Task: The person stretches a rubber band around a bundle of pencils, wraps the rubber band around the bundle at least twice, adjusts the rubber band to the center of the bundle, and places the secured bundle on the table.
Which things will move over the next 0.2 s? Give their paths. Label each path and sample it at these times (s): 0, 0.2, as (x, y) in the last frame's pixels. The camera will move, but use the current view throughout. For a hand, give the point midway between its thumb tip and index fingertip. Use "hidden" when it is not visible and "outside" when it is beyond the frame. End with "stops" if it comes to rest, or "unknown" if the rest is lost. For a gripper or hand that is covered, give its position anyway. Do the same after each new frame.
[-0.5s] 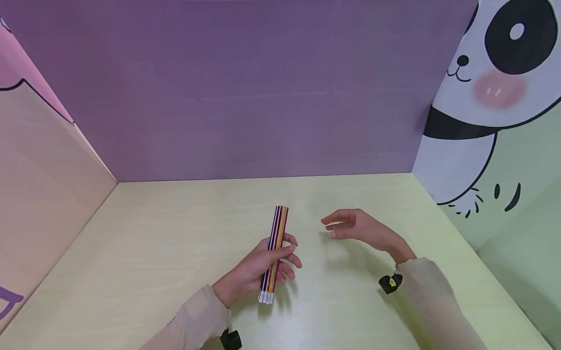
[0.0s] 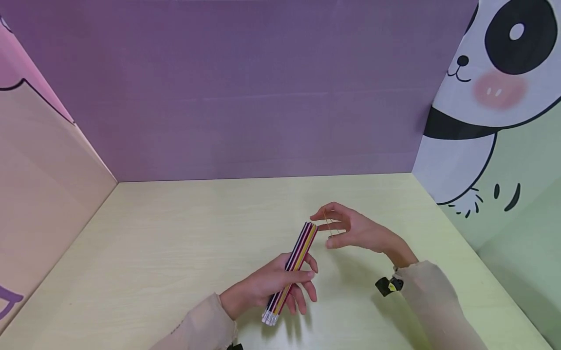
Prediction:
yellow rubber band: (329, 226) (318, 237)
right hand: (312, 229) (305, 239)

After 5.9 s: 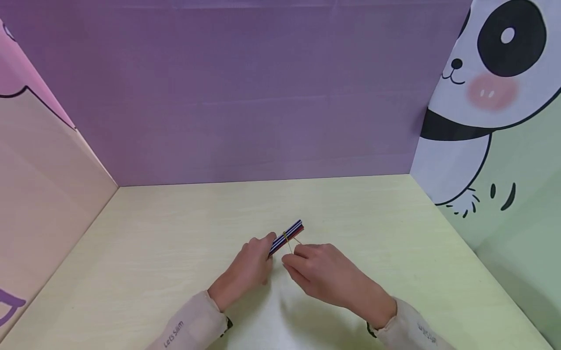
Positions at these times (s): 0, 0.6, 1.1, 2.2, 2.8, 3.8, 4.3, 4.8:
bundle of striped pencils: (269, 253) (255, 234) (256, 232) (268, 242) (268, 256) (265, 259) (261, 253) (265, 251)
yellow rubber band: (291, 241) (286, 220) (286, 222) (293, 236) (293, 248) (288, 245) (285, 232) (289, 231)
left hand: (264, 251) (255, 230) (258, 225) (278, 241) (272, 259) (261, 260) (261, 253) (266, 252)
right hand: (283, 264) (293, 247) (286, 250) (288, 241) (288, 245) (293, 239) (288, 236) (291, 229)

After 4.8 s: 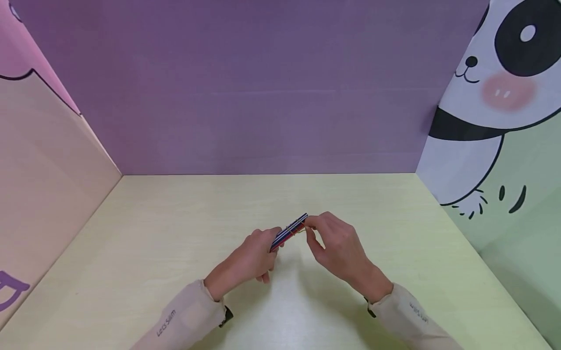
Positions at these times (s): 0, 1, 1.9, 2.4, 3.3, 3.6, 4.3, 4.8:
bundle of striped pencils: (271, 247) (278, 253) (286, 251) (297, 227) (298, 230) (300, 228) (301, 237) (298, 228)
yellow rubber band: (297, 228) (300, 232) (306, 240) (316, 222) (312, 227) (317, 225) (316, 237) (313, 225)
left hand: (271, 248) (284, 256) (286, 264) (275, 226) (277, 220) (276, 220) (279, 225) (271, 220)
right hand: (299, 226) (297, 220) (299, 234) (308, 217) (304, 222) (312, 215) (305, 228) (312, 222)

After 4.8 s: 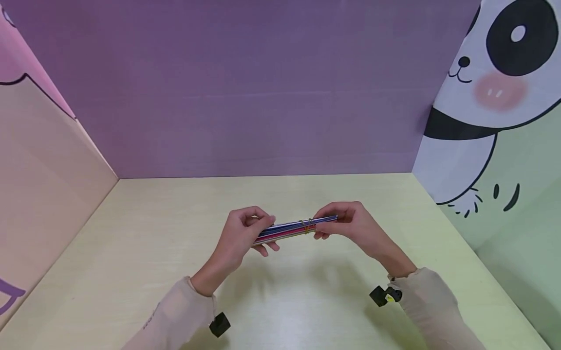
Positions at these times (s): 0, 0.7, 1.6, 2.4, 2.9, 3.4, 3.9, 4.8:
bundle of striped pencils: (294, 228) (294, 236) (303, 249) (302, 255) (301, 261) (300, 252) (295, 249) (293, 239)
yellow rubber band: (309, 226) (307, 231) (314, 247) (313, 254) (309, 260) (307, 253) (303, 250) (298, 239)
left hand: (267, 220) (274, 228) (281, 236) (283, 241) (285, 245) (282, 237) (272, 228) (265, 221)
right hand: (308, 223) (298, 232) (301, 247) (297, 260) (284, 268) (297, 261) (293, 260) (293, 241)

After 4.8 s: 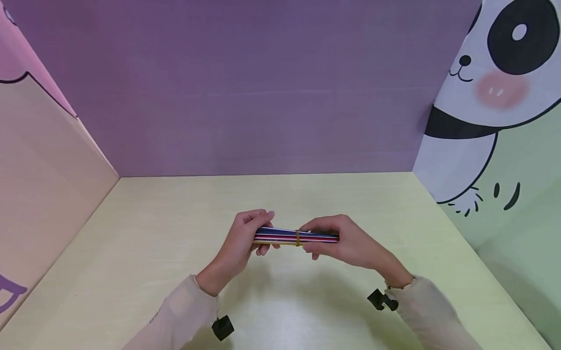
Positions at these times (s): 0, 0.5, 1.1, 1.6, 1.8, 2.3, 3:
bundle of striped pencils: (294, 237) (293, 236) (298, 232) (301, 238) (298, 239) (293, 248) (294, 254)
yellow rubber band: (298, 237) (296, 236) (302, 232) (306, 238) (303, 239) (295, 248) (295, 254)
left hand: (265, 220) (262, 211) (272, 225) (278, 238) (273, 240) (264, 249) (262, 249)
right hand: (294, 239) (293, 240) (299, 231) (306, 240) (306, 243) (302, 250) (311, 253)

